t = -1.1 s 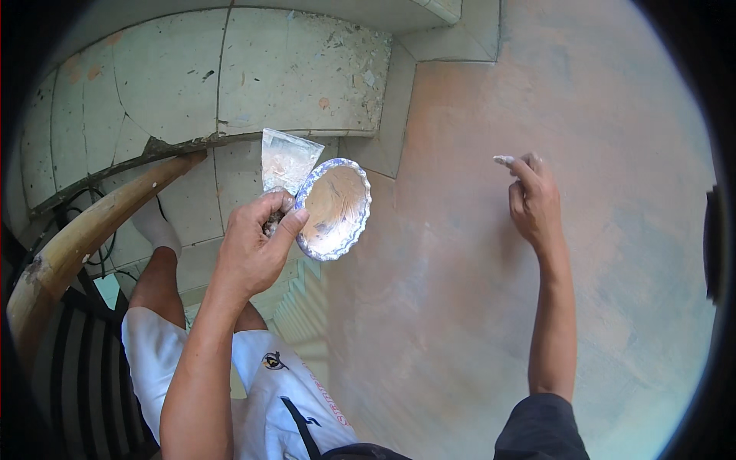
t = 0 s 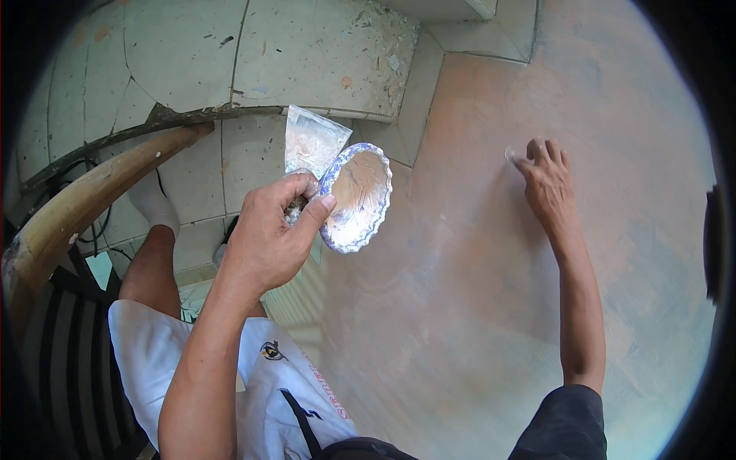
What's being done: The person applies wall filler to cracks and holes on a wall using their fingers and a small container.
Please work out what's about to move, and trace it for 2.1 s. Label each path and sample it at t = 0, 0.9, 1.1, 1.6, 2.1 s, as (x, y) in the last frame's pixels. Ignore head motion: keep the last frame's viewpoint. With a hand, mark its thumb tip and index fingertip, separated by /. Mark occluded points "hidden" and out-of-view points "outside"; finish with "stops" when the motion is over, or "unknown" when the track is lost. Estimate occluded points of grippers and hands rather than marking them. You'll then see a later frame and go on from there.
small blue-and-white dish of filler: (355, 198) (365, 207) (361, 204) (360, 203) (368, 216)
metal putty knife: (311, 148) (323, 155) (320, 151) (317, 150) (325, 162)
left hand: (330, 202)/(316, 208) (341, 208)/(326, 216) (336, 203)/(321, 211) (336, 205)/(322, 216) (341, 216)/(325, 225)
right hand: (529, 168)/(521, 161) (533, 166)/(516, 143) (525, 187)/(507, 163) (519, 180)/(507, 161) (508, 200)/(504, 176)

